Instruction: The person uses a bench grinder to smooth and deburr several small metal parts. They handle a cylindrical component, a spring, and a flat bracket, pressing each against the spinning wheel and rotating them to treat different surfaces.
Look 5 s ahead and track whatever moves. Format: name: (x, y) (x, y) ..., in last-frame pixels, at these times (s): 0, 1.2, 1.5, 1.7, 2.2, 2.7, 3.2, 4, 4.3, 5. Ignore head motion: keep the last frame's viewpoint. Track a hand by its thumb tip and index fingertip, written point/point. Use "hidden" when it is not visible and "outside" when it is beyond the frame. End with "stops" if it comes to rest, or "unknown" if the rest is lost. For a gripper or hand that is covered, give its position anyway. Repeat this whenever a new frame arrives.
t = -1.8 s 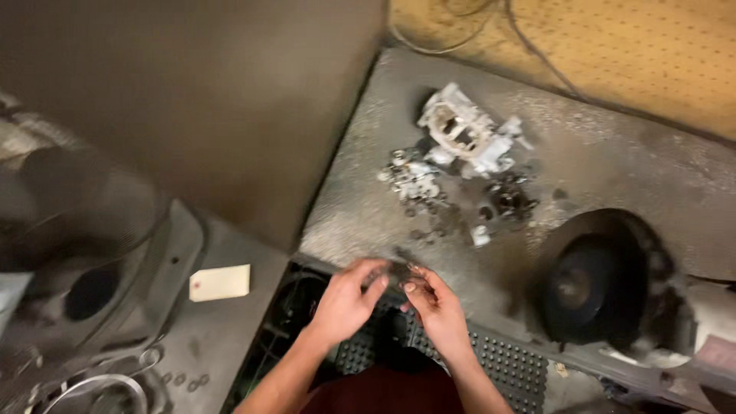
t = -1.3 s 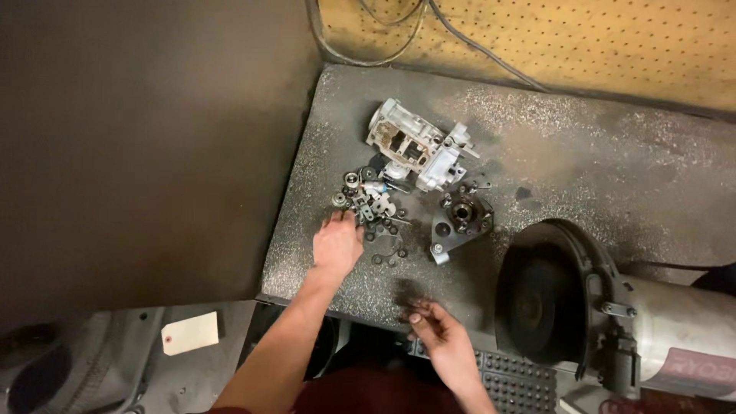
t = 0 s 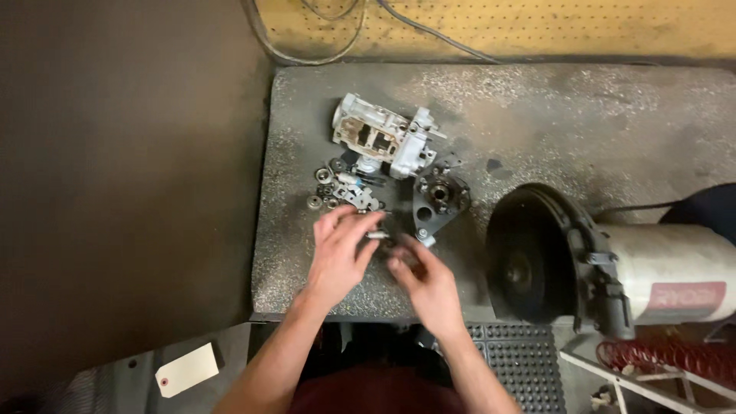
small cylindrical metal fitting: (377, 235) (520, 337) (529, 344) (522, 335) (527, 340) (523, 336) (518, 334) (523, 335) (529, 339) (525, 333)
left hand: (378, 244)/(379, 213) (525, 342)/(519, 341) (527, 345)/(522, 344) (525, 337)/(516, 342) (526, 339)/(519, 345) (521, 339)/(509, 343) (517, 337)/(504, 344) (523, 338)/(515, 345) (527, 349)/(520, 339) (518, 337)/(508, 347)
right hand: (390, 263)/(396, 236) (532, 346)/(534, 350) (533, 344)/(536, 354) (525, 342)/(534, 351) (532, 342)/(529, 347) (527, 342)/(524, 344) (524, 342)/(521, 343) (528, 341)/(525, 343) (537, 348)/(535, 351) (532, 341)/(527, 344)

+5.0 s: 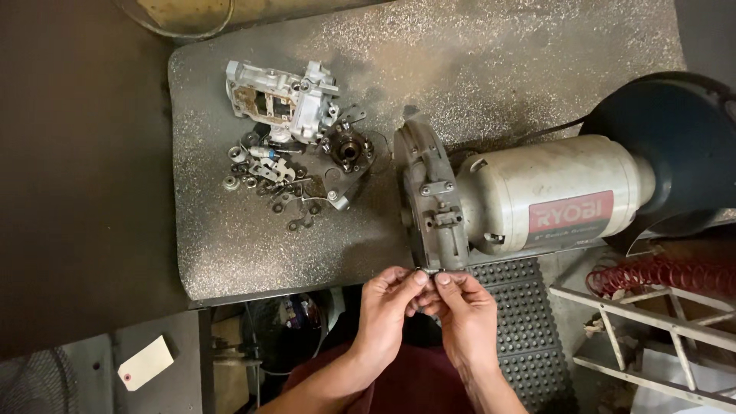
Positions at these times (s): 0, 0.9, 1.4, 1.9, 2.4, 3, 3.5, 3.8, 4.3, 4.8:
left hand: (422, 276)/(415, 287) (428, 275)/(422, 285) (411, 277)/(412, 273) (421, 271)/(414, 287) (419, 267)/(406, 285) (412, 271)/(407, 280) (417, 269)/(410, 287) (419, 274)/(418, 268) (416, 267)/(412, 267) (417, 270)/(419, 273)

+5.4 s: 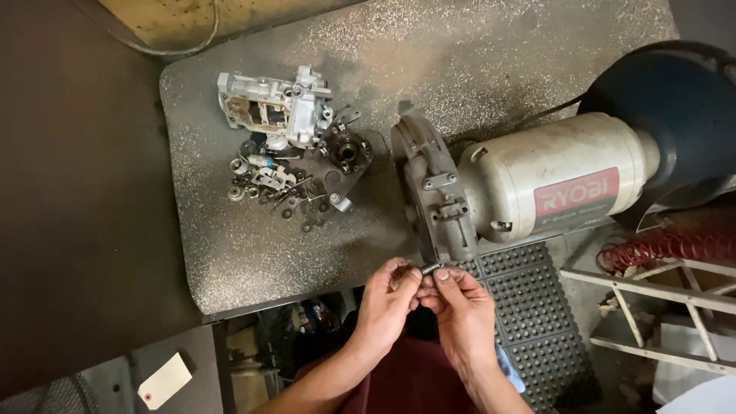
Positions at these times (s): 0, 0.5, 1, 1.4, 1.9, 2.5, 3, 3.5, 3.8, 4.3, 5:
small cylindrical metal fitting: (430, 269) (434, 273) (432, 273) (434, 273) (432, 274) (436, 275) (429, 267) (436, 270) (439, 270) (438, 272) (447, 286)
left hand: (418, 271)/(420, 272) (429, 275)/(425, 284) (429, 276)/(424, 284) (432, 285)/(434, 290) (433, 283)/(431, 289) (441, 284)/(443, 291) (429, 266)/(430, 269) (432, 271)/(428, 271) (434, 270)/(427, 275) (432, 275)/(424, 276) (439, 299)/(437, 286)
right hand: (439, 276)/(435, 275) (439, 276)/(433, 277) (438, 273)/(432, 278) (434, 274)/(434, 289) (433, 272)/(435, 284) (433, 276)/(445, 286) (434, 268)/(440, 278) (441, 270)/(443, 288) (443, 272)/(448, 286) (444, 276)/(444, 283) (452, 296)/(449, 286)

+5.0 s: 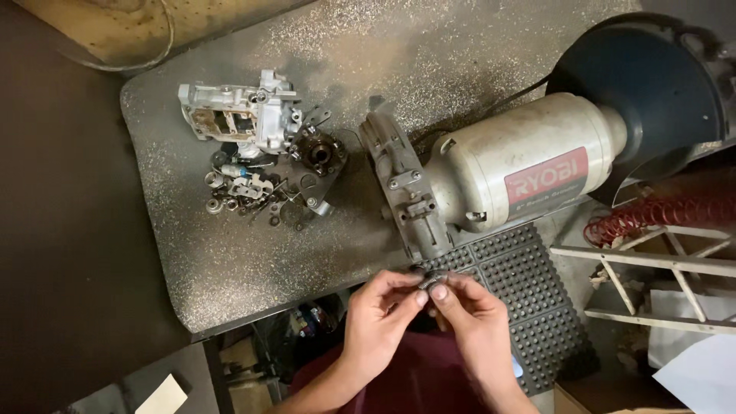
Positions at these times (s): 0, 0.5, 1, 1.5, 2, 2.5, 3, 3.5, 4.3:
small cylindrical metal fitting: (430, 282) (413, 272) (410, 269) (416, 269) (421, 292) (419, 264) stops
left hand: (422, 295)/(419, 283) (417, 278)/(406, 279) (417, 278)/(403, 278) (417, 276)/(423, 270) (422, 302)/(422, 305) (414, 273)/(415, 272) (412, 270)/(412, 270) (407, 272)/(405, 271) (414, 271)/(413, 269)
right hand: (436, 290)/(432, 281) (418, 272)/(419, 276) (418, 270)/(420, 272) (422, 268)/(425, 280) (430, 295)/(444, 316) (420, 270)/(423, 278) stops

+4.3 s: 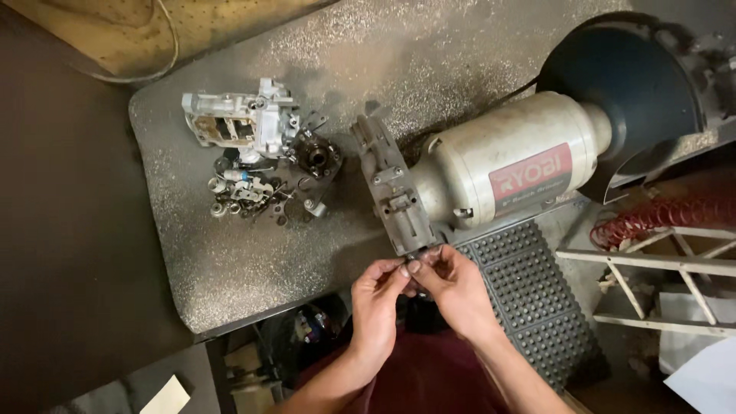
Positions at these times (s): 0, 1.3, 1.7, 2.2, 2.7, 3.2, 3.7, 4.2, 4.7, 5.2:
small cylindrical metal fitting: (409, 261) (415, 263) (404, 282) (353, 296) (264, 303) (209, 345) outside outside hidden hidden
left hand: (408, 267)/(408, 266) (408, 269)/(410, 262) (395, 289)/(398, 271) (341, 302)/(343, 288) (244, 315)/(241, 307) (189, 366)/(199, 356) outside outside outside (213, 350)/(219, 333)
right hand: (410, 265)/(419, 269) (418, 268)/(415, 284) (409, 298)/(402, 284) (361, 304)/(366, 293) (288, 304)/(289, 290) (231, 340)/(228, 323) outside outside outside (252, 314)/(252, 305)

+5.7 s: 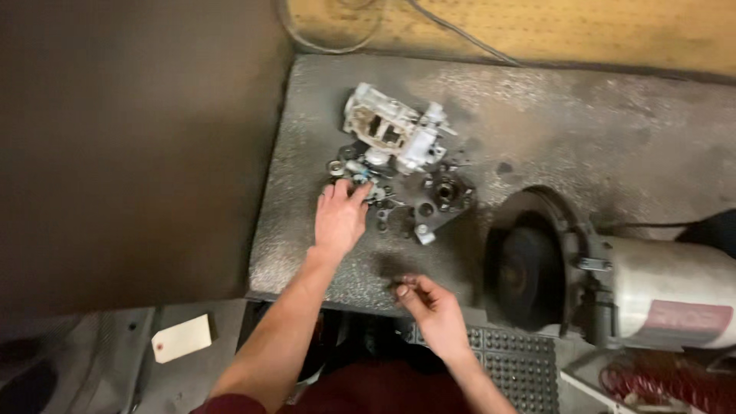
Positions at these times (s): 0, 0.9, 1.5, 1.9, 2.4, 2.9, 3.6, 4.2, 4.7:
flat metal bracket with holes: (370, 192) (397, 272) (488, 352) (505, 343) (502, 342) (510, 343) (507, 334) (509, 349) (500, 323)
left hand: (364, 206)/(369, 185) (363, 262)/(375, 251) (483, 363)/(482, 356) (492, 342)/(496, 344) (487, 331)/(492, 332) (496, 330)/(495, 337) (487, 318)/(485, 331) (486, 330)/(479, 344) (475, 298)/(470, 315)
right hand: (399, 290)/(395, 284) (425, 288)/(426, 273) (517, 370)/(512, 349) (538, 369)/(540, 351) (538, 363)/(542, 342) (539, 355)/(539, 344) (533, 342)/(548, 349) (535, 372)/(529, 351) (528, 342)/(516, 351)

